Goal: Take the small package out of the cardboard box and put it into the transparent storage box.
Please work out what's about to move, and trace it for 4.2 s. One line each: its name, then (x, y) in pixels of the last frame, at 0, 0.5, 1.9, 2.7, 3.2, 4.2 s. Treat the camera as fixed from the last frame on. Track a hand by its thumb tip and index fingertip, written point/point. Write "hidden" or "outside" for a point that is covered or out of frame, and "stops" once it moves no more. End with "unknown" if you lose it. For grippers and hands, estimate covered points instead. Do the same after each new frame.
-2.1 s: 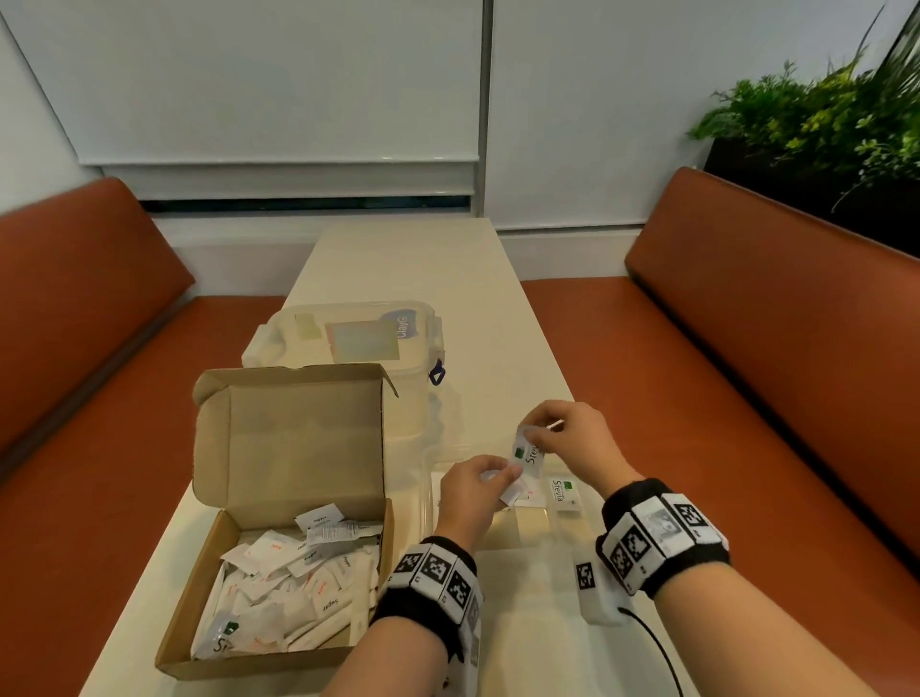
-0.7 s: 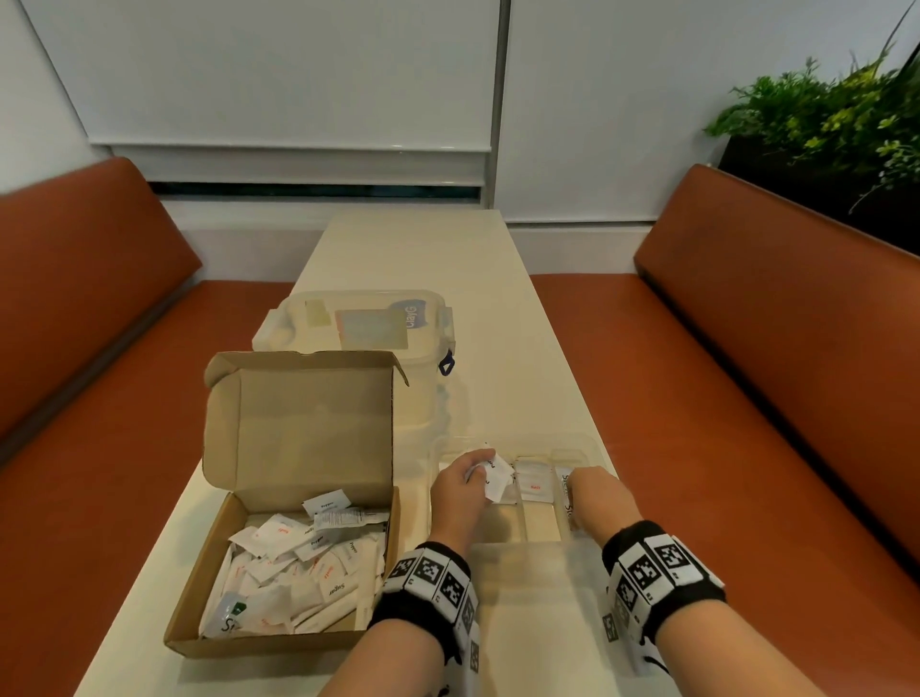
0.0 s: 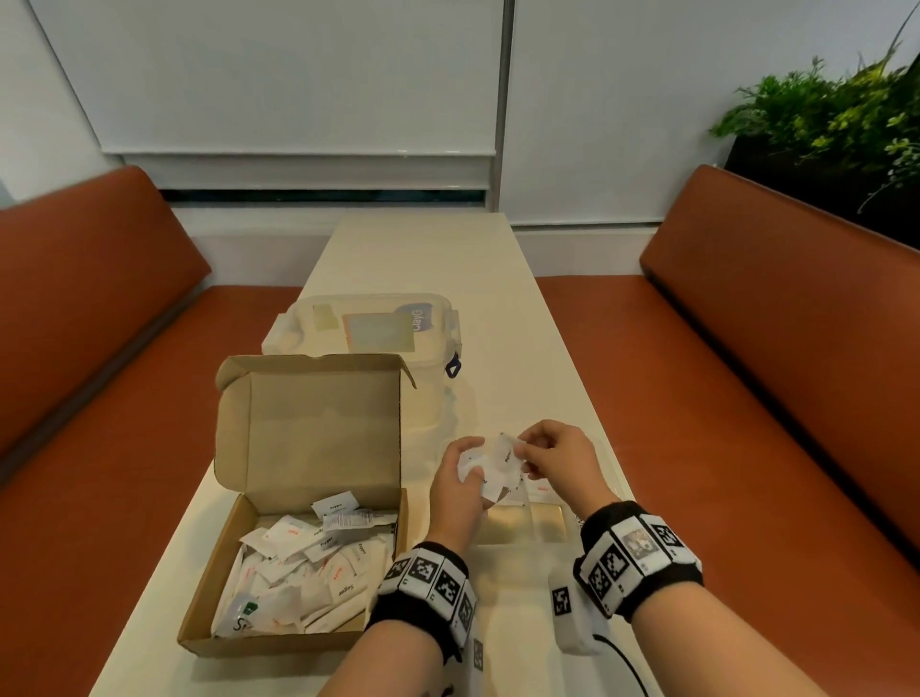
small bunch of white sachets: (486, 470) (483, 478) (458, 464) (475, 481) (468, 484) (462, 485)
white pepper sachet: (507, 450) (504, 443) (495, 487) (504, 497) (504, 497) hidden
white pepper sachet: hidden hidden hidden (480, 458) (500, 473) (496, 487)
left hand: (476, 473)/(489, 444) (486, 451)/(484, 452) (451, 454)/(453, 452) (475, 461)/(482, 457) (456, 465)/(467, 456) (445, 479)/(457, 450)
right hand: (519, 447)/(520, 445) (521, 443)/(522, 443) (510, 475)/(504, 470) (490, 444)/(483, 432) (508, 464)/(509, 467) (509, 482)/(506, 480)

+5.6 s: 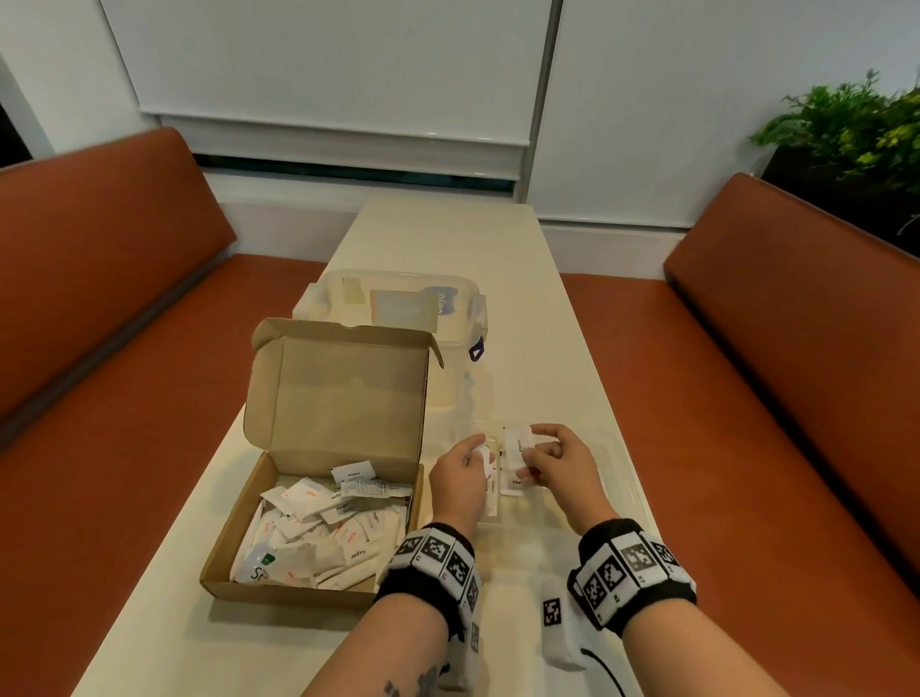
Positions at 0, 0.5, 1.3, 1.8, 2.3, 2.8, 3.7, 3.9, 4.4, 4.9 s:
small bunch of white sachets: (484, 460) (491, 476) (480, 456) (481, 456) (479, 459) (502, 450) (492, 457) (493, 459) (497, 448) hidden
white pepper sachet: (519, 444) (507, 442) (513, 470) (517, 478) stops
white salt sachet: hidden hidden hidden hidden (510, 445) (535, 440) (549, 471) (549, 469) hidden hidden
left hand: (471, 447)/(484, 430) (498, 450)/(498, 447) (465, 447)/(478, 425) (485, 454)/(473, 412) (471, 452)/(475, 418) (529, 440)/(520, 441) (477, 441)/(486, 425) (478, 440)/(486, 424) (486, 428)/(506, 422) (500, 434)/(509, 426)
right hand: (527, 453)/(529, 432) (504, 441)/(506, 404) (529, 469)/(528, 466) (519, 456)/(521, 452) (525, 437)/(523, 438) (548, 439)/(547, 430) (554, 471)/(561, 464) (551, 474)/(559, 470) (506, 441)/(504, 441) (509, 423)/(507, 395)

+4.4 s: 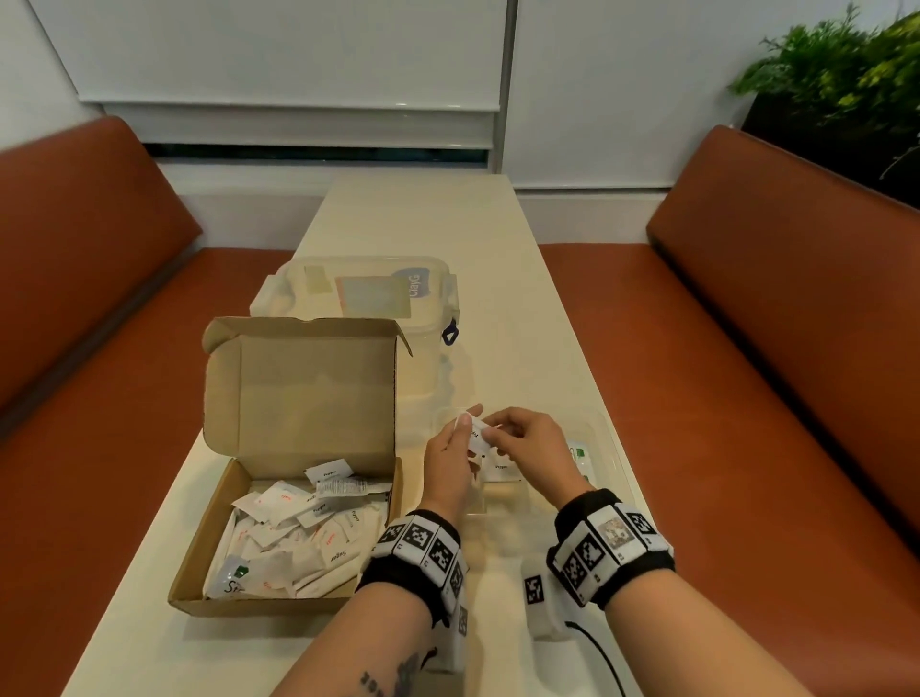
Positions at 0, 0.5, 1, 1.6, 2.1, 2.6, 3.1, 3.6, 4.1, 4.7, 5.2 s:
white pepper sachet: hidden (495, 426) (493, 457) (491, 459) (501, 460) stops
large bunch of white sachets: hidden hidden hidden hidden hidden (330, 511) (345, 496) (353, 500) (321, 452) (308, 451) (305, 437)
left hand: (463, 416)/(483, 407) (478, 421)/(487, 412) (432, 455)/(433, 408) (428, 459)/(430, 409) (390, 400)/(410, 406) (335, 536)/(314, 477) (339, 532)/(341, 516) (335, 545)/(341, 521) (315, 484)/(305, 482) (301, 472)/(280, 477) (312, 434)/(318, 435)
right hand: (484, 428)/(482, 428) (486, 409)/(483, 380) (509, 448)/(500, 446) (502, 452)/(490, 450) (376, 454)/(368, 442) (342, 524)/(340, 506) (342, 527)/(346, 509) (342, 517)/(343, 506) (355, 467)/(352, 466) (355, 450)/(355, 441) (342, 447)/(343, 443)

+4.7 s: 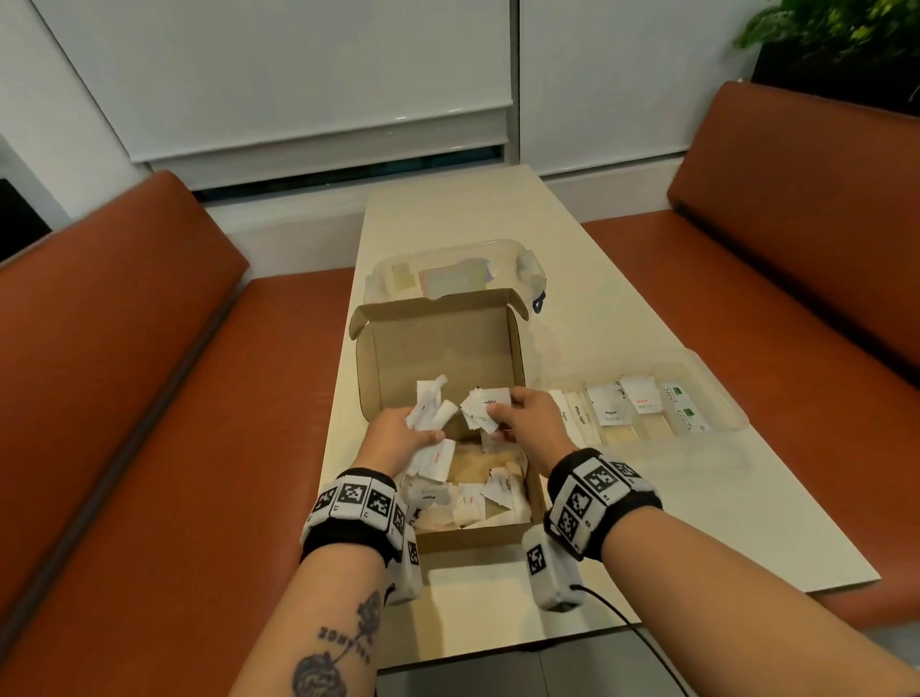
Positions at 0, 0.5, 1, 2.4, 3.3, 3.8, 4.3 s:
large bunch of white sachets: (448, 412) (442, 402) (480, 389) (551, 381) (599, 391) (566, 376) (579, 361)
long white stick packet: hidden hidden hidden hidden (594, 357) (609, 326) (619, 348)
left hand: (445, 432)/(430, 437) (446, 399)/(449, 401) (483, 396)/(489, 382) (556, 360)/(564, 360) (615, 380)/(615, 380) (571, 355)/(570, 356) (584, 342)/(593, 346)
right hand: (491, 406)/(486, 400) (479, 405)/(477, 402) (505, 377)/(505, 362) (570, 376)/(563, 374) (595, 342)/(592, 345) (635, 310)/(631, 304) (643, 341)/(645, 339)

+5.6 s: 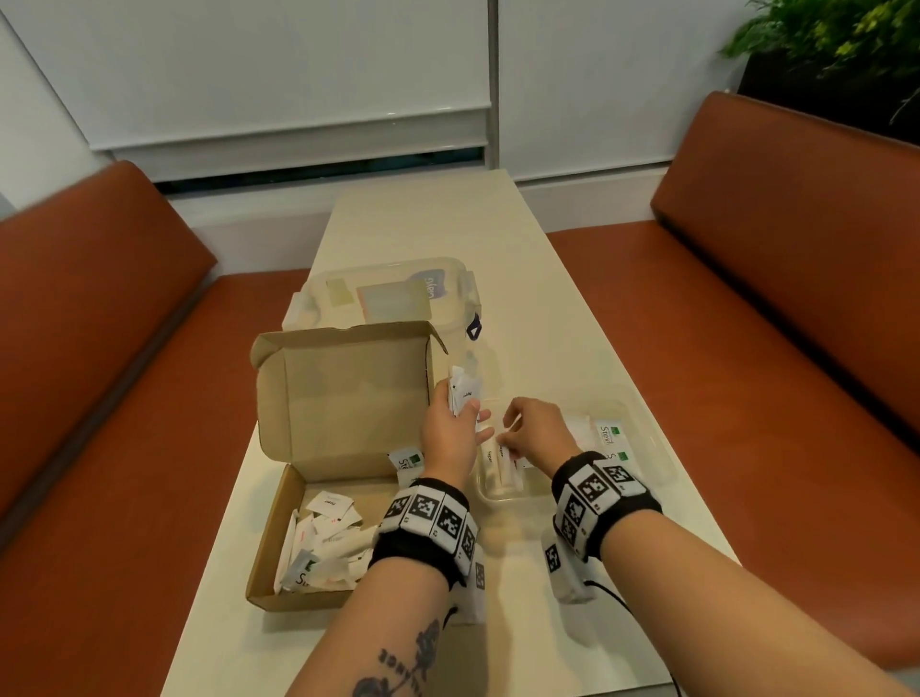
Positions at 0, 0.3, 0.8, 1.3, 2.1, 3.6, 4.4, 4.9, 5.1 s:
large bunch of white sachets: (463, 391) (463, 391) (477, 407) (492, 416) (503, 406) (498, 424) (501, 426) (480, 422) (481, 422)
small white sachet: hidden hidden hidden hidden (535, 410) (545, 450) (545, 450) hidden hidden
small white sachet: hidden hidden hidden hidden hidden hidden (530, 416) (534, 446) (532, 448)
left hand: (470, 402)/(460, 377) (473, 400)/(467, 377) (485, 406)/(483, 384) (506, 408)/(511, 396) (514, 402)/(511, 394) (519, 422)/(510, 412) (513, 413)/(512, 407) (485, 411)/(478, 406) (485, 412)/(480, 406)
right hand: (503, 438)/(507, 426) (497, 436)/(500, 426) (503, 440)/(499, 429) (508, 397)/(513, 397) (532, 414)/(542, 393) (539, 403)/(535, 414) (534, 416)/(535, 410) (538, 440)/(535, 441) (536, 445)/(532, 440)

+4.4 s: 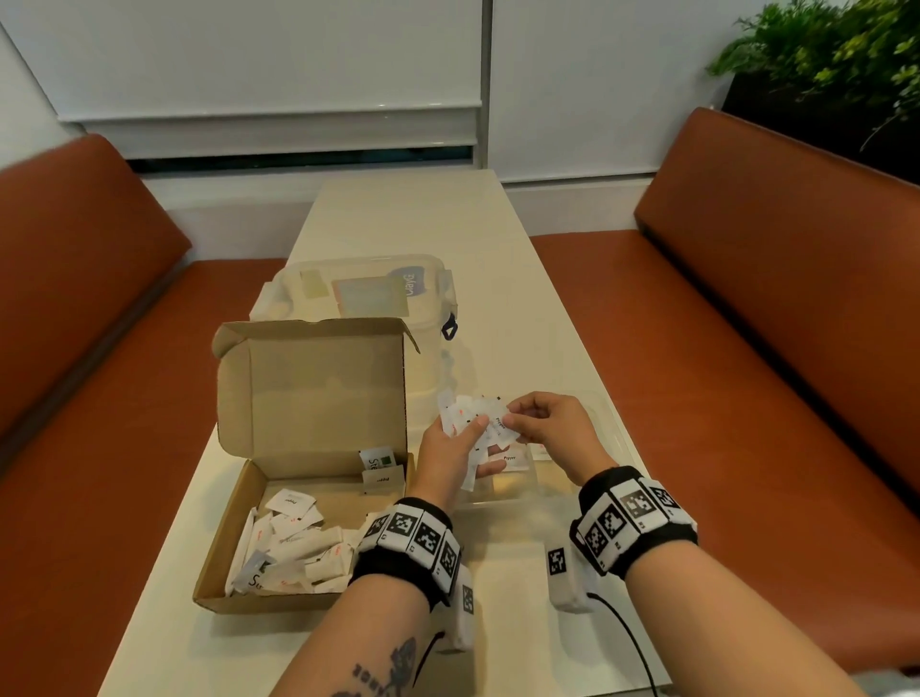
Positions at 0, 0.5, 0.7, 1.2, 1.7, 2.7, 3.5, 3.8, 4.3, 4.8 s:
large bunch of white sachets: (470, 428) (450, 423) (451, 424) (453, 422) (472, 429) (442, 419) (479, 436) (480, 432) (440, 435) (449, 435)
small white sachet: (500, 420) (503, 450) (501, 451) (499, 450) hidden hidden hidden hidden hidden hidden
small white sachet: hidden hidden hidden hidden (502, 425) (498, 449) hidden hidden (501, 451) (501, 451)
small white sachet: hidden hidden hidden hidden hidden hidden hidden (497, 423) (537, 437) (530, 441)
left hand: (483, 416)/(482, 410) (455, 412)/(449, 407) (455, 413)/(451, 407) (458, 415)/(455, 405) (485, 417)/(484, 412) (442, 404)/(445, 400) (483, 422)/(488, 418) (492, 422)/(495, 416) (436, 409)/(455, 410) (445, 410)/(461, 411)
right hand: (504, 420)/(506, 413) (508, 444)/(505, 444) (506, 448)/(502, 444) (511, 455)/(503, 457) (506, 426)/(503, 414) (509, 457)/(503, 440) (520, 423)/(512, 427) (505, 424)/(506, 427) (547, 424)/(540, 427) (546, 440)/(537, 436)

